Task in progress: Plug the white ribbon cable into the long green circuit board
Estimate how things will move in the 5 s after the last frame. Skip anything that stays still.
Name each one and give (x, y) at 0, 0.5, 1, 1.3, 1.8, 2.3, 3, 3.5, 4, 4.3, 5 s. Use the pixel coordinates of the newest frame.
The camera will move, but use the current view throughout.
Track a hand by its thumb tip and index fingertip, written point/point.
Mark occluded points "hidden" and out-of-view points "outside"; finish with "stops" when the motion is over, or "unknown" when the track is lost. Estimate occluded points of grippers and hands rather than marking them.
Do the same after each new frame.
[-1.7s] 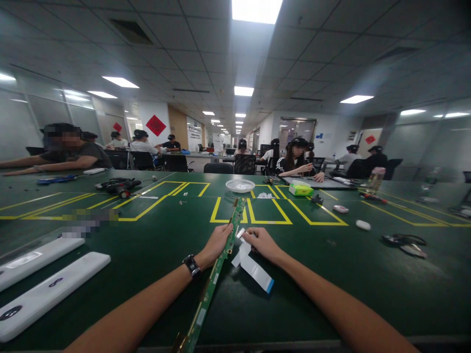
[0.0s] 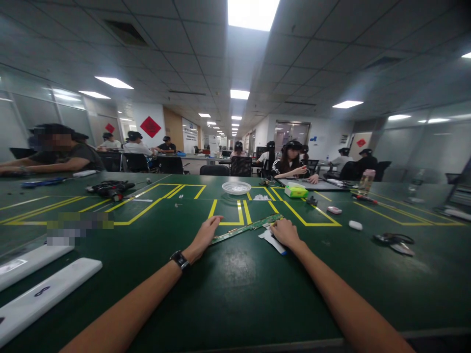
long green circuit board: (243, 229) (236, 234) (230, 243) (230, 240) (228, 244) (228, 245) (218, 275) (219, 277) (210, 269) (213, 273) (212, 273)
white ribbon cable with blue tip: (271, 240) (260, 238) (256, 239) (255, 239) (256, 240) (257, 234) (255, 245) (250, 246) (253, 261) (259, 256) (248, 268)
left hand: (221, 218)/(225, 219) (217, 215)/(221, 215) (219, 221)/(223, 220) (223, 226)/(228, 225) (226, 230)/(230, 227) (225, 228)/(230, 228) (235, 239)/(233, 244) (237, 247)/(238, 234) (229, 238)/(232, 223) (229, 231)/(229, 218) (229, 228)/(229, 218)
right hand: (271, 226)/(274, 228) (259, 232)/(259, 231) (255, 234)/(253, 229) (256, 233)/(256, 230) (257, 233)/(254, 230) (258, 230)/(256, 228) (254, 239)/(249, 231) (247, 242)/(249, 235) (247, 237)/(250, 238) (245, 234)/(251, 241) (236, 241)/(241, 251)

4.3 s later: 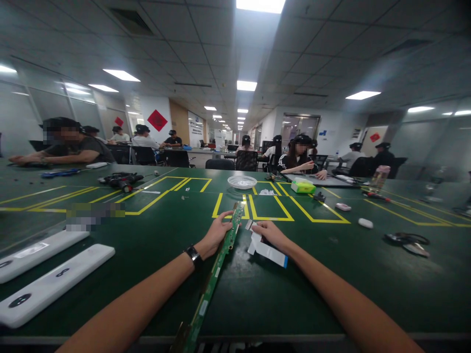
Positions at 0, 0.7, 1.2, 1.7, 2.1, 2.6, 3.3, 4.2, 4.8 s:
long green circuit board: (219, 264) (218, 264) (218, 264) (219, 263) (231, 258) (236, 237) (237, 236) (232, 239) (228, 266)
white ribbon cable with blue tip: (265, 250) (254, 261) (260, 260) (260, 263) (267, 248) (262, 234) (262, 231) (260, 232) (250, 245)
left hand: (235, 224)/(235, 212) (235, 222)/(235, 211) (239, 224)/(244, 220) (242, 225)/(247, 221) (239, 223)/(238, 215) (235, 221)/(236, 213) (235, 226)/(238, 215) (238, 239)/(242, 231) (243, 239)/(242, 225)
right hand: (251, 227)/(256, 235) (242, 235)/(247, 244) (243, 235)/(247, 245) (244, 236)/(249, 246) (253, 225)/(255, 234) (263, 229)/(264, 228) (263, 226)/(261, 223) (262, 227)/(261, 221) (250, 238)/(247, 232)

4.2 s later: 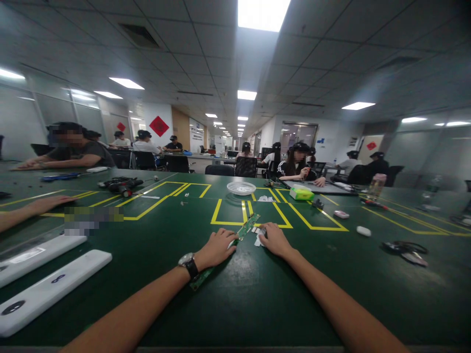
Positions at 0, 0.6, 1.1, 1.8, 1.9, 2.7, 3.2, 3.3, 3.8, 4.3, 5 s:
long green circuit board: (230, 246) (226, 273) (214, 264) (215, 263) (215, 262) (217, 264) (218, 264) (218, 264) (219, 265) stops
white ribbon cable with blue tip: (258, 239) (248, 252) (250, 255) (260, 260) (260, 262) (254, 262) (254, 261) (254, 261) (254, 261) (254, 260) (262, 263)
left hand: (236, 246)/(240, 238) (241, 246)/(240, 231) (233, 243)/(236, 223) (236, 231)/(239, 228) (236, 228)/(239, 228) (236, 227)/(239, 227) (236, 226)/(238, 228) (237, 227)/(239, 227) (236, 227)/(238, 228) (236, 228)/(239, 227) (240, 231)/(247, 229)
right hand: (260, 234)/(260, 228) (248, 245)/(246, 239) (249, 248)/(247, 239) (250, 244)/(250, 238) (249, 240)/(250, 238) (246, 234)/(248, 241) (245, 233)/(248, 242) (245, 233)/(248, 242) (246, 234)/(248, 241) (246, 233)/(248, 241) (247, 235)/(251, 244)

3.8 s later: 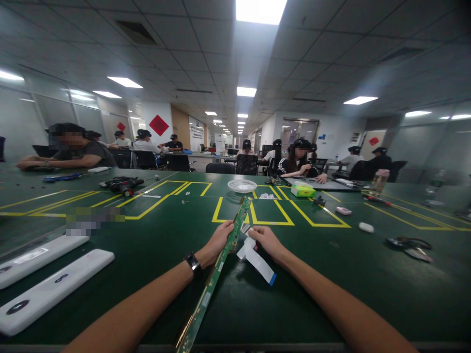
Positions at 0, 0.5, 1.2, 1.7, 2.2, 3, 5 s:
long green circuit board: (221, 263) (221, 263) (224, 265) (230, 256) (239, 235) (240, 247) (230, 270)
white ribbon cable with blue tip: (255, 259) (256, 258) (264, 261) (267, 249) (267, 241) (268, 243) (273, 244)
left hand: (237, 225)/(239, 226) (237, 226)/(240, 225) (242, 229)/(248, 227) (232, 224)/(234, 219) (233, 224)/(237, 220) (244, 247)/(251, 240) (243, 239)/(247, 237)
right hand: (247, 231)/(250, 239) (247, 231)/(250, 238) (248, 233)/(253, 241) (259, 228)/(261, 229) stops

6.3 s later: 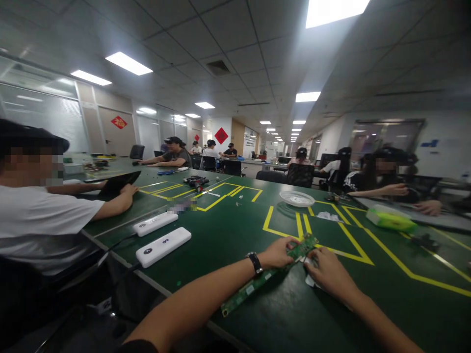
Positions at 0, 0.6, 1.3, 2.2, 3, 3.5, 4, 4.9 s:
long green circuit board: (271, 272) (267, 278) (268, 284) (272, 286) (273, 286) (273, 289) (281, 284) (294, 270)
white ribbon cable with blue tip: (311, 277) (319, 303) (318, 306) (320, 306) (320, 305) (328, 304) (332, 309) (336, 285)
left hand: (294, 264)/(301, 245) (296, 245)/(298, 246) (298, 245)/(298, 245) (298, 245)/(298, 246) (299, 245)/(298, 245) (303, 249)/(305, 249) (305, 254)/(308, 255) (292, 242)/(294, 238)
right hand: (307, 262)/(309, 260) (304, 258)/(304, 269) (305, 258)/(303, 270) (306, 258)/(304, 270) (306, 258)/(304, 270) (305, 258)/(305, 270) (306, 261)/(307, 276) (324, 258)/(326, 259)

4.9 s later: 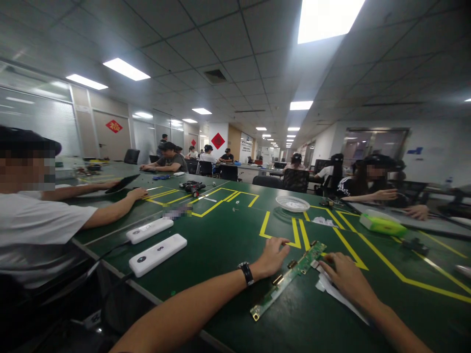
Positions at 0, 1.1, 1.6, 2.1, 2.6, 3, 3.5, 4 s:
long green circuit board: (291, 276) (290, 265) (285, 267) (290, 292) (289, 296) (286, 304) (284, 298) (274, 285)
white ribbon cable with blue tip: (332, 289) (333, 285) (332, 289) (328, 290) (326, 295) (327, 297) (317, 292) (327, 304)
left hand: (288, 246)/(290, 242) (295, 256)/(298, 252) (294, 265)/(298, 261) (298, 276)/(303, 276) (298, 277)/(299, 267) (297, 275)/(300, 267) (297, 277)/(300, 262) (294, 273)/(299, 259)
right hand: (320, 262)/(322, 263) (323, 263)/(319, 264) (319, 267)/(313, 268) (316, 267)/(312, 265) (311, 268)/(306, 266) (313, 270)/(309, 267) (310, 271)/(305, 267) (311, 276)/(307, 267)

